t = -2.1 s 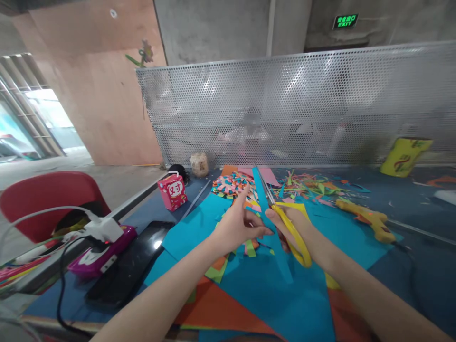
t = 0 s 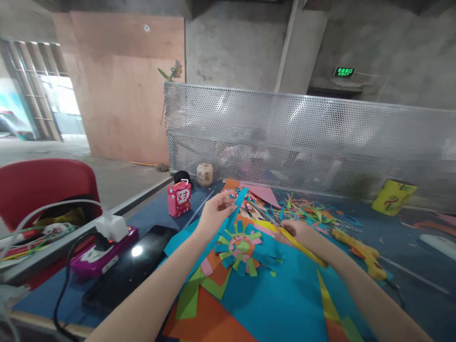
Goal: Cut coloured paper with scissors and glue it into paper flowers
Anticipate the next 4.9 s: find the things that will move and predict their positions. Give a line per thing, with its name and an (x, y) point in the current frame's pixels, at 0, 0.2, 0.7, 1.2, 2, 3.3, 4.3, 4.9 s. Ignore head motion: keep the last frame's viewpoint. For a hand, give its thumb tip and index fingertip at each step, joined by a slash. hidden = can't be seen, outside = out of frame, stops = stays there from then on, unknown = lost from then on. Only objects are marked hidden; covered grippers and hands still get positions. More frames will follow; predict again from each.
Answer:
yellow and red handled scissors: (281, 231) (279, 235) (282, 241) (281, 242) (281, 245) (293, 234) hidden hidden
blue paper strip: (240, 199) (243, 203) (245, 206) (256, 210) (256, 212) (261, 202) (260, 220) (267, 238)
left hand: (239, 206)/(235, 191) (241, 206)/(232, 183) (243, 206)/(232, 178) (251, 217)/(243, 184) (250, 210)/(242, 188) (250, 216)/(255, 203) (255, 228)/(260, 218) (261, 243)/(268, 234)
right hand: (274, 235)/(285, 238) (273, 243)/(289, 248) (276, 246)/(291, 254) (272, 246)/(280, 253) (274, 251)/(288, 257) (285, 233)/(292, 246) unknown

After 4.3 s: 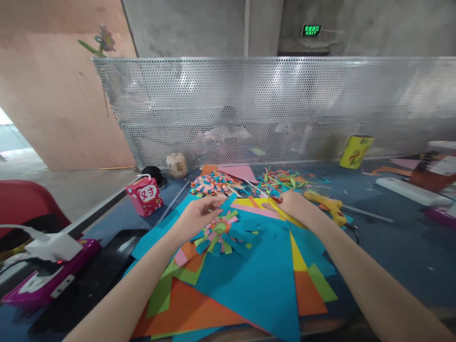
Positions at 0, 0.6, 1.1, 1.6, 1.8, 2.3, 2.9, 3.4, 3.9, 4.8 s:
blue paper strip: (228, 202) (238, 217) (227, 200) (223, 196) (223, 195) (215, 192) stops
yellow hot glue gun: (329, 204) (329, 204) (329, 204) (329, 204) (316, 198) (296, 195) (257, 191) (252, 194) stops
left hand: (223, 211)/(229, 200) (232, 225)/(239, 213) (226, 210)/(224, 207) (224, 202)/(220, 205) (223, 203)/(220, 203) (216, 198)/(215, 200) stops

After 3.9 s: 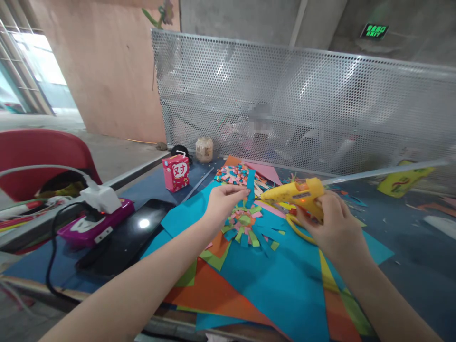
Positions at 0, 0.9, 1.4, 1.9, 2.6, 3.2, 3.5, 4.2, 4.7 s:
blue paper strip: (250, 184) (250, 184) (248, 182) (245, 177) (218, 158) (222, 168) (223, 171) (234, 182) (240, 190)
yellow hot glue gun: (299, 194) (299, 194) (307, 192) (353, 225) stops
multicoloured paper flower rosette: (244, 222) (244, 222) (244, 222) (244, 222) (267, 196) (268, 195) (274, 187) (286, 184) (283, 186)
left hand: (251, 191)/(249, 191) (250, 190)/(249, 192) (249, 189)/(247, 190) (247, 185)/(244, 187) (224, 166)/(221, 167) (231, 172)/(224, 175) (232, 175)/(224, 179) (243, 185)/(238, 189) (254, 190)/(254, 193)
right hand: (300, 207)/(311, 210) (302, 208)/(311, 210) (303, 205)/(321, 200) (294, 215)/(293, 204) (290, 178)/(285, 181) (284, 194)/(285, 193) (287, 200)/(291, 194) (297, 197)/(305, 203) (293, 200)/(300, 202)

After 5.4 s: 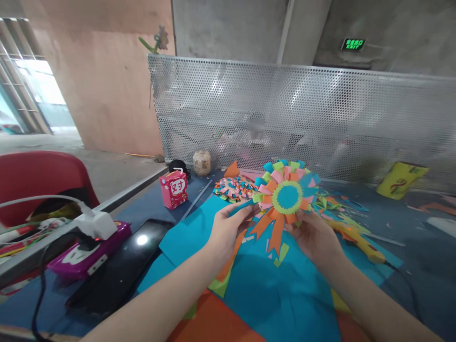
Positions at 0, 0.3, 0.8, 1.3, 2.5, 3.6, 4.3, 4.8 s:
blue paper strip: (242, 207) (239, 207) (234, 200) (234, 199) (247, 213) (252, 221) (253, 226) (253, 227)
left hand: (253, 205)/(253, 203) (252, 204)/(253, 202) (244, 199)/(244, 198) (246, 199)/(245, 198) (258, 209)/(255, 209) (262, 211)/(260, 208) (253, 210)/(256, 206) (261, 208)/(255, 199)

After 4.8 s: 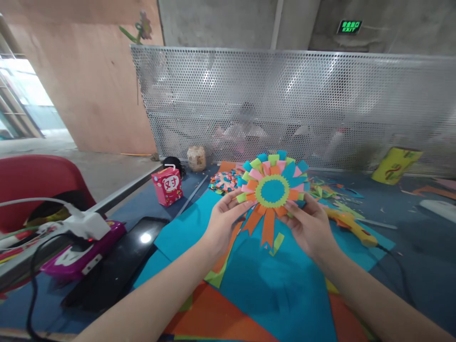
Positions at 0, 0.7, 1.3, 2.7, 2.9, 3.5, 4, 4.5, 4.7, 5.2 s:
blue paper strip: (246, 219) (246, 219) (245, 218) (247, 176) (243, 179) (245, 203) (248, 215) (265, 175) (245, 174) (237, 175)
yellow hot glue gun: (349, 223) (349, 223) (349, 223) (349, 223) (349, 223) (349, 223) (349, 223) (349, 223) (349, 223) (332, 211)
multicoloured paper flower rosette: (272, 191) (272, 191) (272, 191) (258, 220) (255, 221) (276, 185) (270, 188) (273, 201) (254, 210) (247, 202)
left hand: (252, 201)/(247, 192) (252, 201)/(245, 189) (251, 200)/(241, 184) (241, 196)/(247, 189) (247, 199)/(247, 189) (224, 177)/(228, 183) (239, 201)/(233, 193) (233, 183)/(245, 201) (248, 206)/(238, 204) (239, 199)/(237, 196)
right hand: (286, 201)/(295, 198) (286, 203)/(299, 200) (286, 202)/(299, 198) (287, 231)/(278, 231) (282, 235)/(272, 235) (290, 197)/(293, 196) (287, 196)/(290, 189) (294, 209)/(292, 204) (281, 215)/(267, 207) (323, 210)/(339, 212)

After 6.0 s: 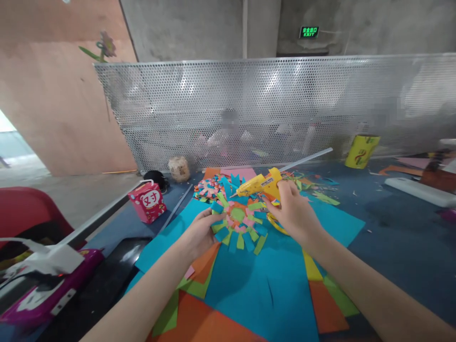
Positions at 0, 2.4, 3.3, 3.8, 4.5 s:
blue paper strip: (225, 186) (216, 174) hidden hidden hidden
yellow hot glue gun: (262, 184) (317, 204) stops
multicoloured paper flower rosette: (238, 215) (233, 202) (259, 216) (274, 224) (244, 187)
left hand: (228, 215)/(224, 212) (223, 204)/(221, 198) (209, 200)/(209, 186) (222, 222)/(217, 189) (220, 206)/(218, 200)
right hand: (266, 196)/(274, 195) (244, 214)/(243, 210) unknown

